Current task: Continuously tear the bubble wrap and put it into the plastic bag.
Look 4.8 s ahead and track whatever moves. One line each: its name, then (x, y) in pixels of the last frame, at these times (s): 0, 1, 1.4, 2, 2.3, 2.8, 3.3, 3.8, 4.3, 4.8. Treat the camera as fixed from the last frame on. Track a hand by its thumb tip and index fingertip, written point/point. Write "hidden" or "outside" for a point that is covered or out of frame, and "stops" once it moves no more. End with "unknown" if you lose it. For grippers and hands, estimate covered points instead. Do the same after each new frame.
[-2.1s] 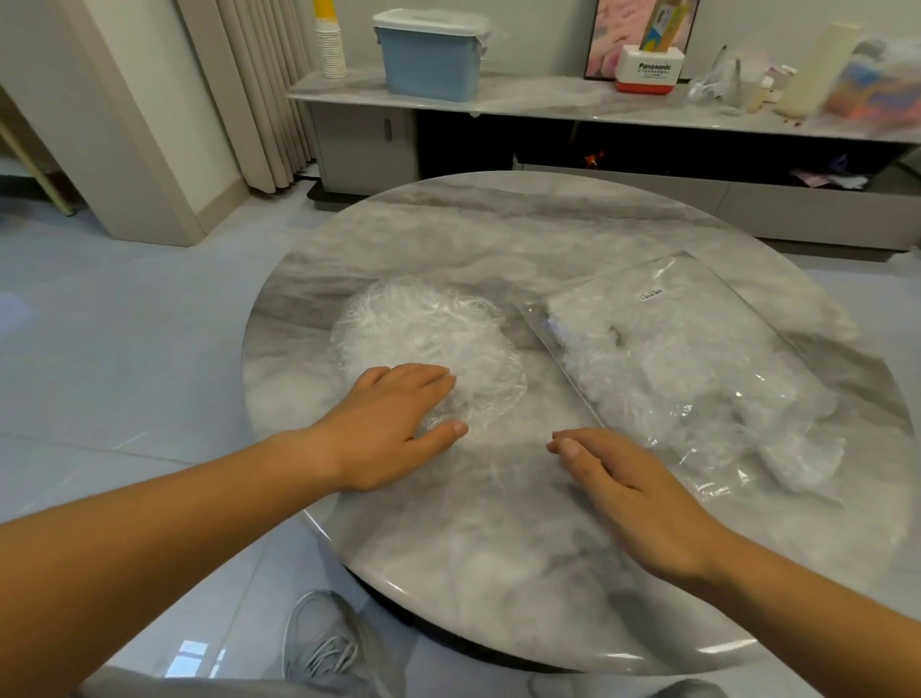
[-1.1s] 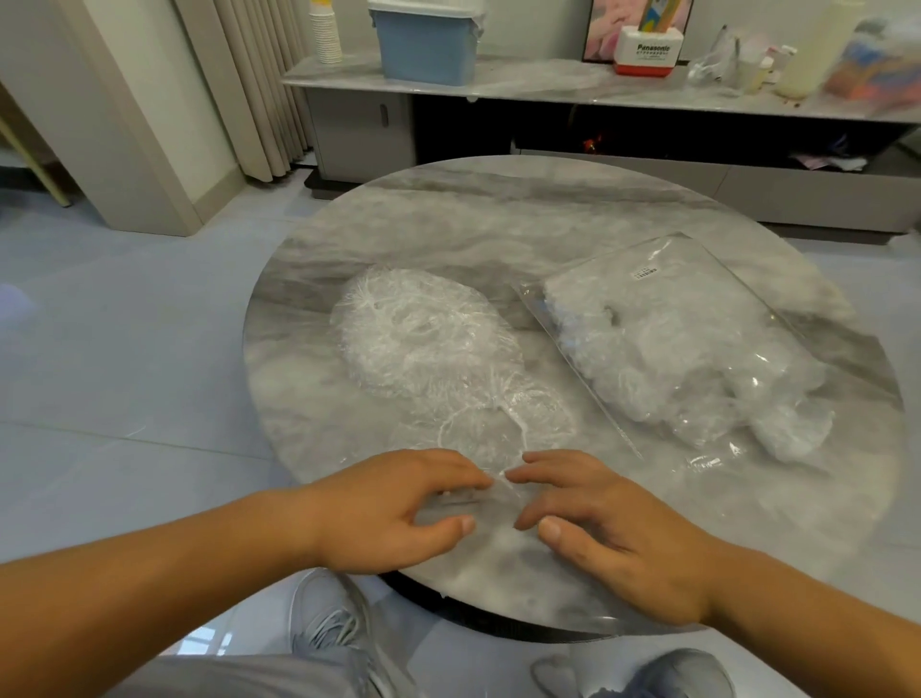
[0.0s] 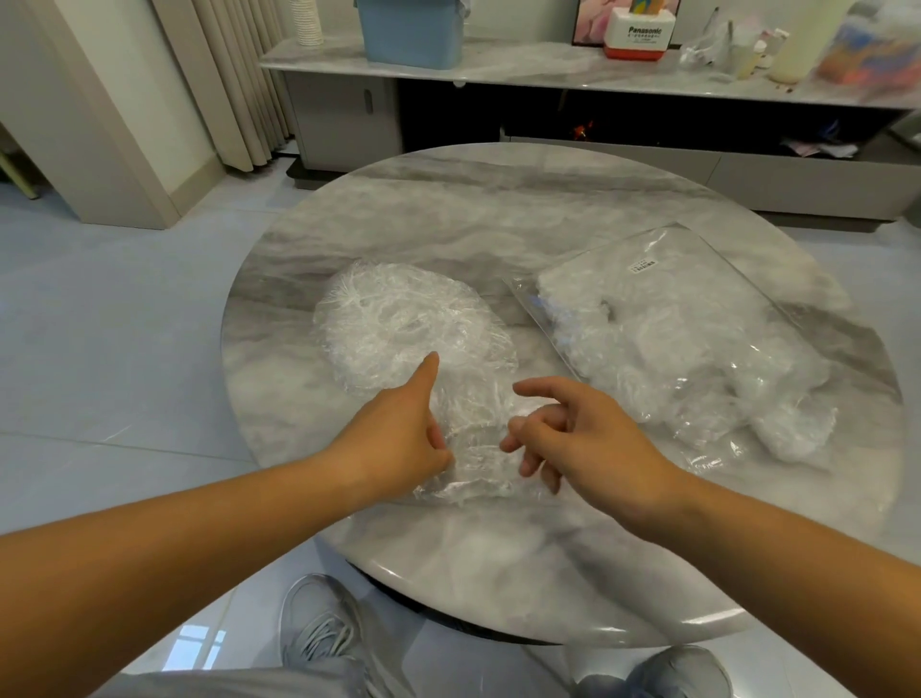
clear crinkled plastic cap: (478, 439) (490, 479) (486, 481) (478, 502) (470, 488) (530, 507) (540, 508) (517, 492) (492, 474) (523, 450)
left hand: (453, 457)/(441, 345) (488, 448)/(453, 453) (483, 476)/(457, 421) (470, 472)/(424, 443) (487, 463)/(453, 460) (501, 469)/(511, 480) (530, 476)/(520, 460) (529, 506)/(525, 437) (510, 465)/(492, 427) (515, 428)/(496, 422)
right hand: (511, 422)/(512, 387) (534, 465)/(543, 509) (502, 476)/(500, 454) (495, 567)/(483, 511) (496, 565)/(473, 517) (547, 491)/(534, 471) (550, 480)/(579, 491) (547, 453)/(501, 464) (507, 578)/(476, 509) (557, 462)/(536, 449)

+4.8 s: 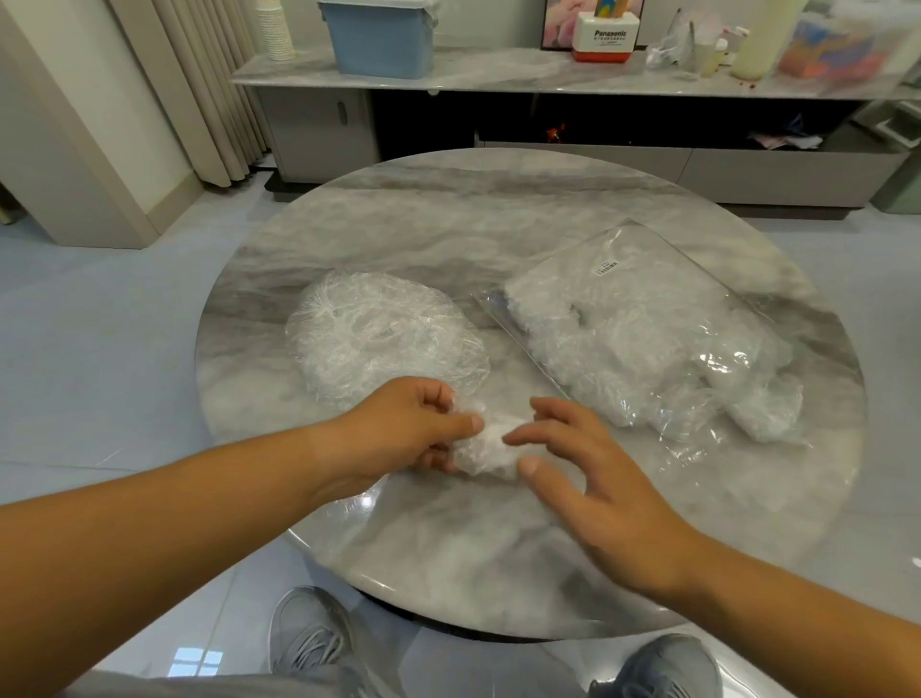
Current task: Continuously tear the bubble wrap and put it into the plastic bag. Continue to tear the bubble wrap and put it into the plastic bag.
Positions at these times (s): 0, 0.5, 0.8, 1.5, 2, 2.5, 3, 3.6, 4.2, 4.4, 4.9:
clear crinkled plastic cap: (486, 449) (797, 417) (807, 417) (728, 393) (649, 349) hidden hidden hidden hidden hidden hidden
clear crinkled plastic cap: hidden hidden hidden hidden hidden hidden hidden (392, 336) (385, 347) (418, 383) (451, 457)
left hand: (481, 428)/(462, 423) (622, 381)/(615, 389) (759, 457)/(738, 415) (737, 477)/(709, 362) (715, 490)/(691, 383) (715, 495)/(693, 384) (711, 503)/(695, 395) (475, 383)/(454, 349) (407, 372)/(397, 324) (441, 466)/(438, 406) (444, 553)/(453, 504)
right hand: (513, 459)/(496, 447) (843, 329)/(758, 384) (920, 363)/(805, 412) (829, 362)/(701, 371) (788, 303)/(659, 336) (790, 304)/(650, 336) (844, 355)/(730, 373) (567, 435)/(526, 419) (526, 411)/(527, 384) (509, 421)/(500, 392) (502, 557)/(491, 510)

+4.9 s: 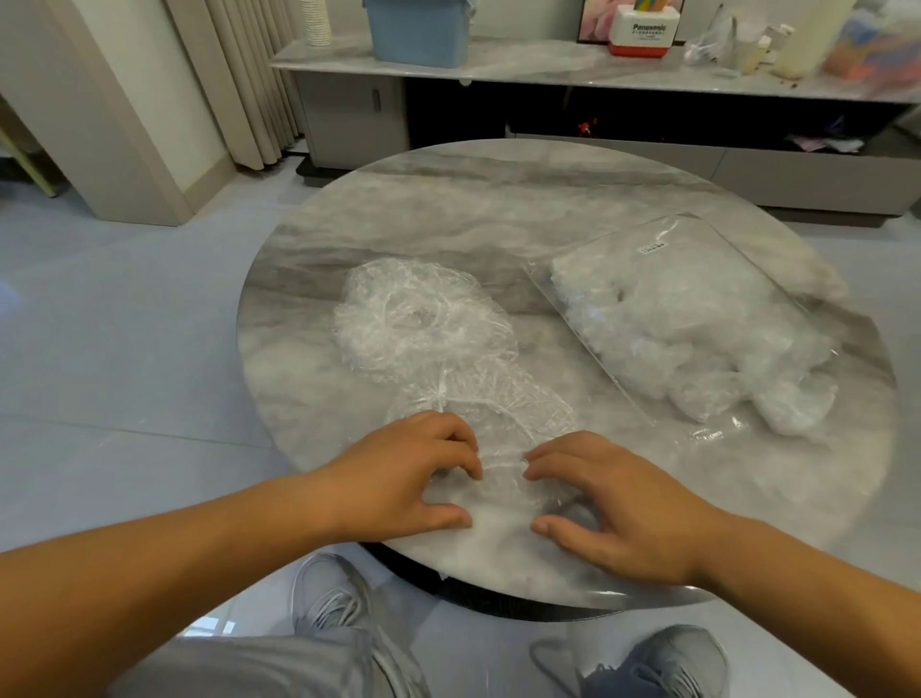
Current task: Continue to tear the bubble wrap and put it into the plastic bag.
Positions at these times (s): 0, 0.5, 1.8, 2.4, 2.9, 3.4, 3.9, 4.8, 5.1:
clear crinkled plastic cap: (486, 429) (499, 422) (506, 446) (513, 470) (501, 462) (469, 471) (532, 485) (544, 466) (522, 482)
left hand: (476, 518)/(484, 475) (485, 464)/(480, 465) (486, 445)/(468, 372) (492, 438)/(464, 449) (483, 462)/(445, 413) (481, 452)/(442, 450) (511, 460)/(523, 468) (497, 468)/(533, 443) (533, 462)/(529, 435)
right hand: (533, 524)/(521, 483) (530, 489)/(527, 458) (541, 404)/(539, 394) (546, 426)/(546, 477) (533, 447)/(537, 476) (506, 543)/(490, 509) (551, 491)/(527, 480) (554, 420)/(552, 428) (545, 480)/(510, 466)

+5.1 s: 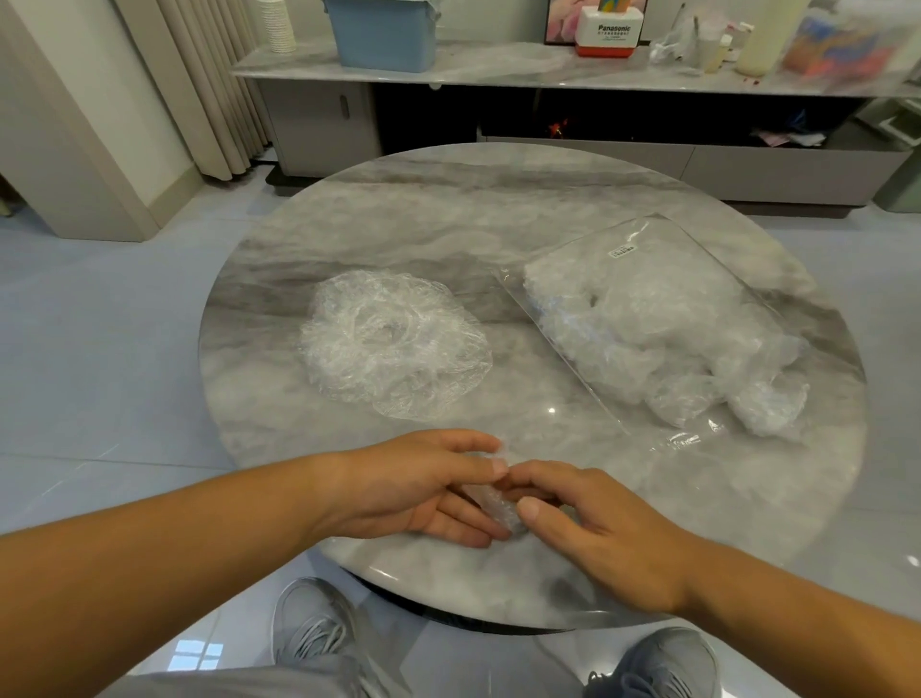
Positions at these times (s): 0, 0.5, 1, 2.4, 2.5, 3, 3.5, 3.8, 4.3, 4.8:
clear crinkled plastic cap: (497, 504) (484, 482) (489, 487) (781, 412) (750, 399) (659, 339) hidden hidden hidden hidden
clear plastic bag of wraps: (651, 324) (651, 324) (651, 324) (681, 315) (681, 317) (656, 315) (665, 315) (650, 316) (652, 311) (645, 316)
left hand: (508, 481)/(505, 450) (504, 484)/(482, 435) (506, 487)/(462, 474) (757, 457)/(722, 350) (763, 452)/(726, 346) (754, 468)/(721, 367) (725, 463)/(702, 364) (723, 473)/(699, 372) (686, 475)/(683, 380) (555, 407)/(544, 354)
right hand: (518, 503)/(483, 487) (496, 550)/(474, 519) (535, 576)/(501, 506) (875, 369)/(741, 388) (846, 359)/(714, 378) (792, 298)/(654, 330) (791, 329)/(700, 357) (784, 297)/(664, 331) (802, 314)/(696, 341) (692, 346)/(659, 385)

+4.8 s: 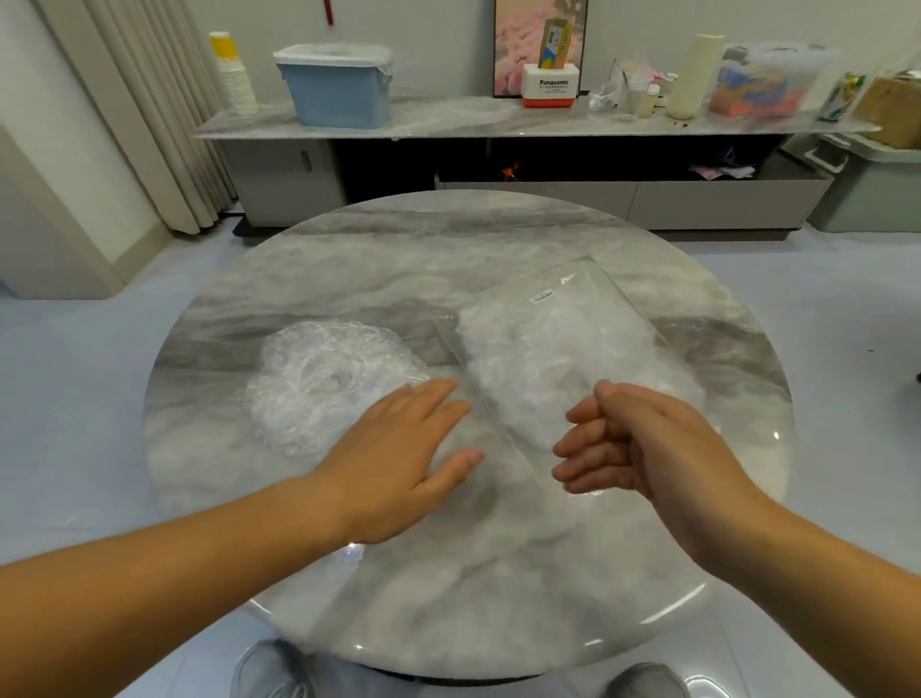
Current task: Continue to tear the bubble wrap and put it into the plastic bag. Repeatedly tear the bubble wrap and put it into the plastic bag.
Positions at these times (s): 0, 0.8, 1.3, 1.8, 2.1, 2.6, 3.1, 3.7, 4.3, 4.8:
clear crinkled plastic cap: hidden (340, 392) (341, 393) (339, 394) (341, 401) (348, 413) (361, 423) (401, 468) (458, 514) (462, 508)
left hand: (476, 452)/(475, 398) (341, 440)/(354, 431) (352, 439)/(355, 417) (353, 442)/(364, 409) (343, 426)/(355, 391) (350, 460)/(362, 409) (352, 465)/(367, 406) (375, 594)/(411, 532) (421, 515)/(417, 510) (433, 518)/(423, 417)
right hand: (595, 386)/(571, 424) (470, 434)/(478, 422) (482, 439)/(490, 442) (474, 459)/(477, 471) (444, 462)/(449, 452) (426, 476)/(420, 454) (405, 459)/(395, 424) (470, 545)/(451, 525) (482, 525)/(485, 509) (472, 463)/(476, 443)

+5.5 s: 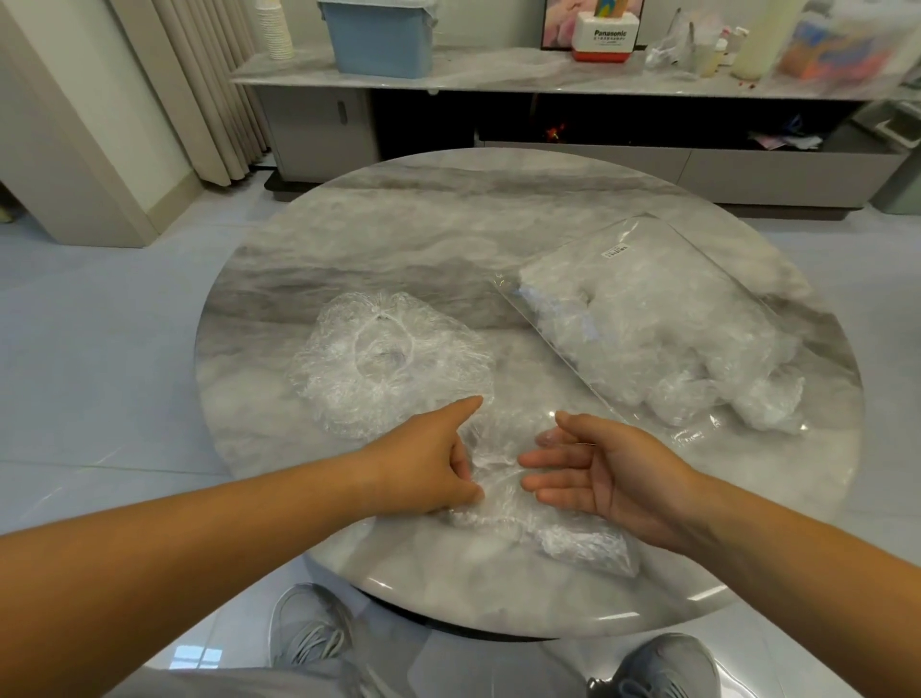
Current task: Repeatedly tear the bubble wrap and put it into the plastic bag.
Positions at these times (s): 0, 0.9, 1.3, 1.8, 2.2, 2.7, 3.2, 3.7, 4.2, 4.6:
clear crinkled plastic cap: (521, 492) (514, 503) (488, 498) (492, 495) (552, 501) (554, 507) (509, 487) (493, 489) (528, 480) (542, 463)
left hand: (482, 495)/(482, 387) (492, 481)/(452, 432) (488, 486)/(441, 433) (511, 464)/(496, 460) (517, 461)/(519, 474) (531, 470)/(525, 483) (537, 465)/(517, 464) (510, 477)/(491, 447) (515, 454)/(500, 445) (528, 435)/(504, 429)
right hand: (551, 417)/(533, 445) (550, 478)/(573, 574) (506, 539)/(496, 525) (503, 552)/(478, 515) (570, 469)/(567, 452) (561, 480)/(596, 486) (542, 460)/(511, 496) (503, 578)/(483, 522) (563, 477)/(539, 482) (566, 444)/(540, 467)

